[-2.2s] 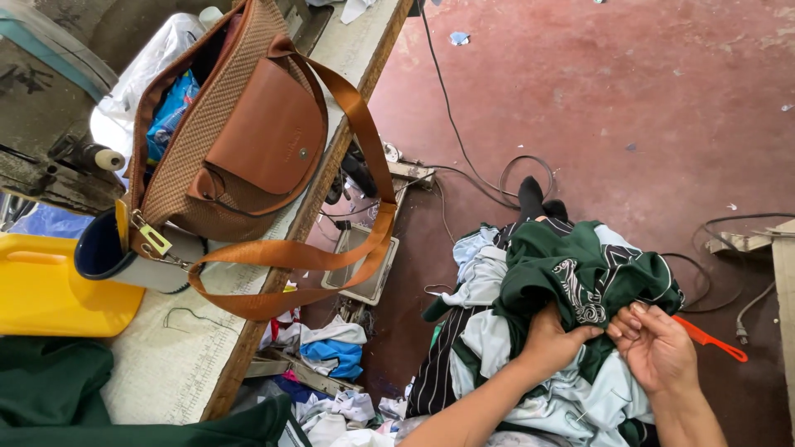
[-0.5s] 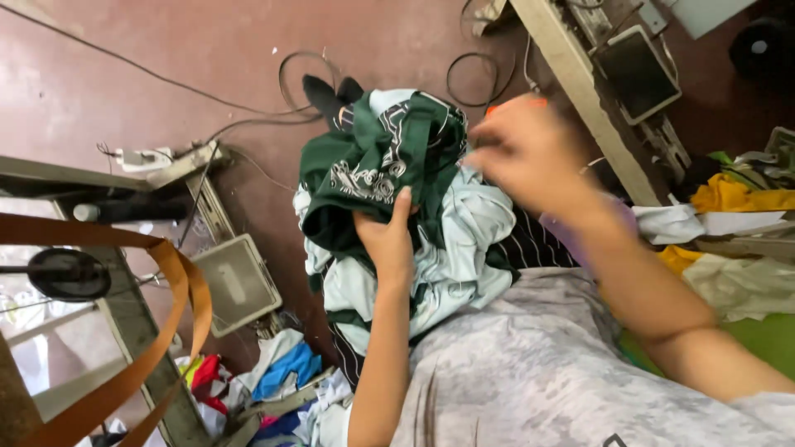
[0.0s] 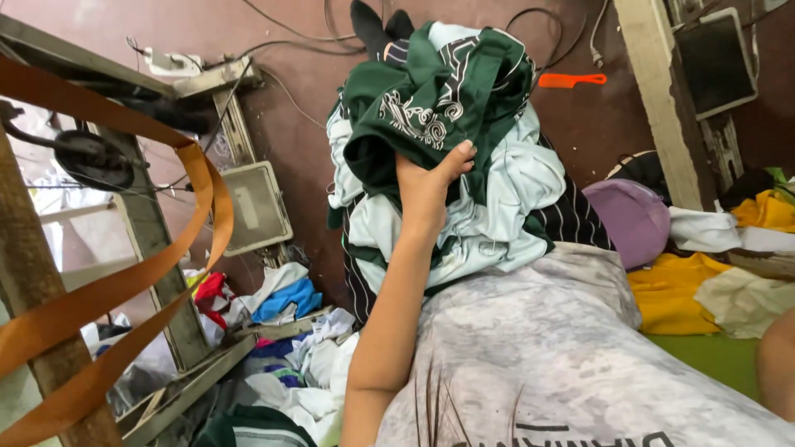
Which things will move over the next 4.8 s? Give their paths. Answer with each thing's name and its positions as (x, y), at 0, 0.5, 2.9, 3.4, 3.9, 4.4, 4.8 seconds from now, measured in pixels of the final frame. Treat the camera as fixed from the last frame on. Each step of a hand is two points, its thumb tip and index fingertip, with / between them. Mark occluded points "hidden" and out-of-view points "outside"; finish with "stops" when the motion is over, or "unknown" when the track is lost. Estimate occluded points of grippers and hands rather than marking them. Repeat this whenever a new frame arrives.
dark green and pale blue patterned jersey: (437, 118) (436, 123) (443, 106) (438, 105) (444, 106) (446, 111) (443, 100)
left hand: (468, 142)/(432, 126) (470, 158)/(450, 138) (468, 130)/(452, 119) (444, 124)/(439, 114) (456, 121)/(445, 111) (469, 121)/(450, 120) (456, 131)/(449, 112)

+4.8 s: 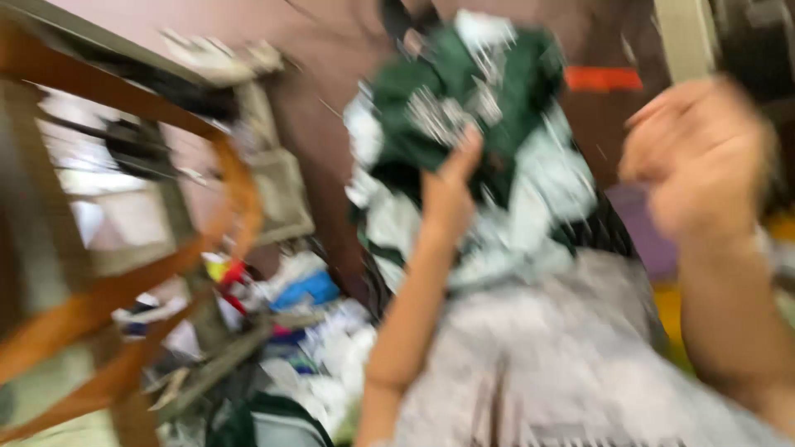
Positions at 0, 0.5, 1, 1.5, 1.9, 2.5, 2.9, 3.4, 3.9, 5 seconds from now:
dark green and pale blue patterned jersey: (466, 112) (458, 140) (449, 140) (455, 131) (461, 132) (460, 137) (460, 138) (462, 140) (464, 141) (474, 144)
left hand: (476, 144)/(471, 124) (377, 207)/(442, 137) (464, 156)/(460, 134) (474, 156)/(455, 124) (479, 159)/(462, 129) (482, 160)/(462, 128) (481, 160)/(466, 134) (486, 165)/(467, 134) (488, 167)/(470, 136) (515, 167)/(485, 163)
right hand: (644, 143)/(635, 139) (508, 99)/(514, 95) (478, 122)/(484, 129) (488, 134)/(494, 132) (539, 147)/(521, 144) (549, 154)/(521, 150) (528, 150)/(517, 151) (527, 152)/(516, 154) (527, 154)/(517, 154) (520, 179)/(521, 167)

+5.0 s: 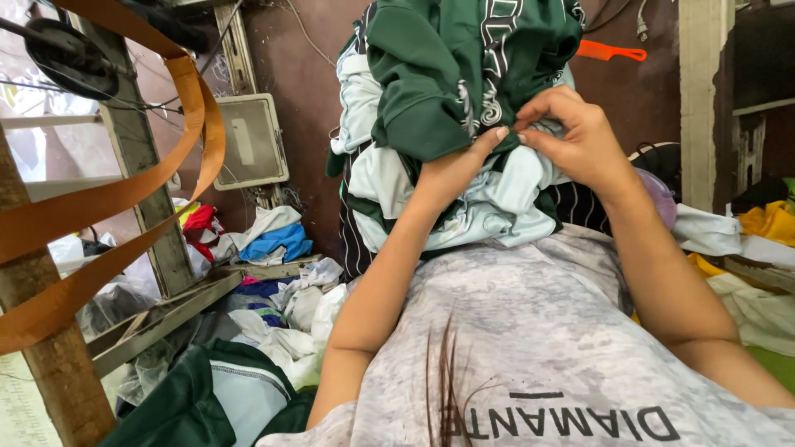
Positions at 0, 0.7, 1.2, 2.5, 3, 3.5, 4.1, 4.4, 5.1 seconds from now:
left hand: (514, 119)/(481, 115) (501, 116)/(503, 101) (504, 114)/(505, 102) (496, 118)/(460, 89) (505, 108)/(466, 102) (496, 113)/(468, 81) (493, 111)/(469, 76) stops
right hand: (517, 134)/(521, 121) (542, 101)/(545, 111) (528, 99)/(527, 101) (596, 47)/(589, 51) unknown

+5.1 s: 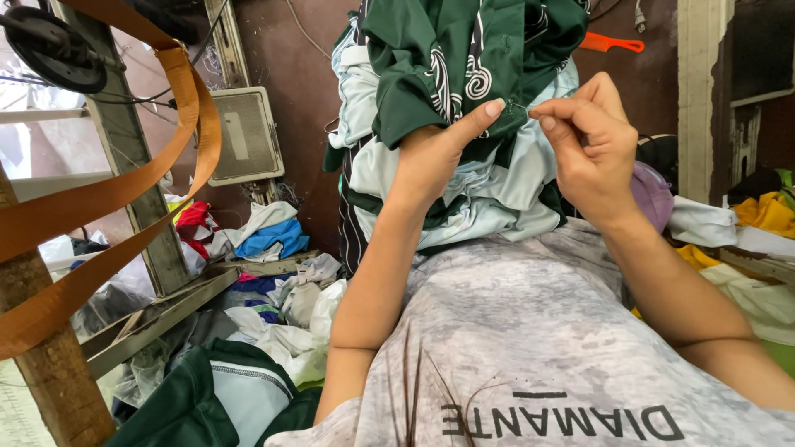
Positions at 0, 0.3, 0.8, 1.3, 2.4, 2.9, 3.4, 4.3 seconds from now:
left hand: (498, 103)/(475, 65) (498, 104)/(477, 64) (489, 105)/(464, 64) (496, 106)/(483, 89) (491, 110)/(454, 81) (507, 88)/(458, 87) (485, 100)/(453, 61) (491, 97)/(466, 61)
right hand: (544, 109)/(534, 106) (540, 111)/(532, 107) (532, 102)/(536, 104) (520, 111)/(526, 94) (702, 46)/(641, 62) unknown

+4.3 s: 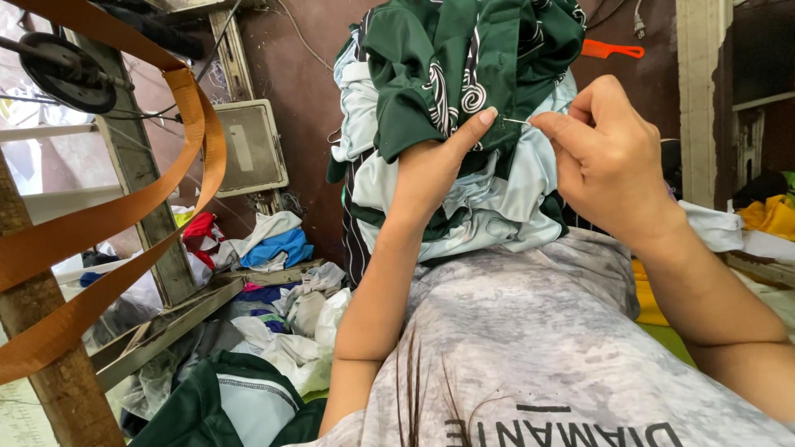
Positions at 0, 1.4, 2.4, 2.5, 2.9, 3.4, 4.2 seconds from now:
dark green and pale blue patterned jersey: (472, 87) (473, 87) (477, 98) (477, 102) (482, 100) (486, 99) (477, 96)
left hand: (490, 111)/(465, 74) (507, 97)/(479, 81) (522, 117)/(479, 105) (528, 120)/(483, 109) (527, 131)/(487, 112) (520, 129)/(508, 106) (504, 118)/(475, 89)
right hand: (564, 123)/(537, 116) (536, 126)/(526, 122) (519, 137)/(520, 143) (521, 142)/(523, 149) (530, 142)/(532, 143) (539, 128)/(542, 133) (596, 85)/(607, 68)

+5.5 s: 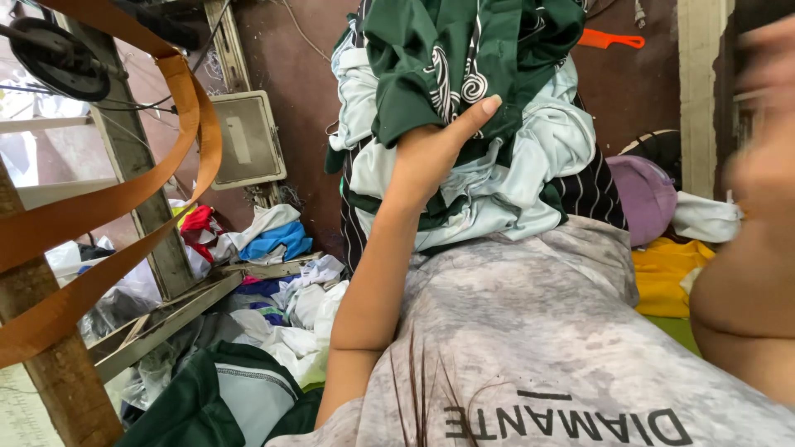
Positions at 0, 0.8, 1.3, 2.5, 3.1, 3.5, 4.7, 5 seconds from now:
left hand: (495, 101)/(468, 71) (493, 107)/(472, 68) (490, 107)/(452, 61) (503, 110)/(492, 76) (511, 109)/(497, 72) (505, 117)/(489, 77) (498, 108)/(480, 60) (503, 105)/(486, 60)
right hand: (760, 98)/(741, 47) (575, 103)/(541, 98) (548, 93)/(525, 101) (548, 113)/(524, 110) (553, 106)/(540, 99) (545, 114)/(532, 112) (566, 89)/(571, 90) (559, 91)/(562, 98)

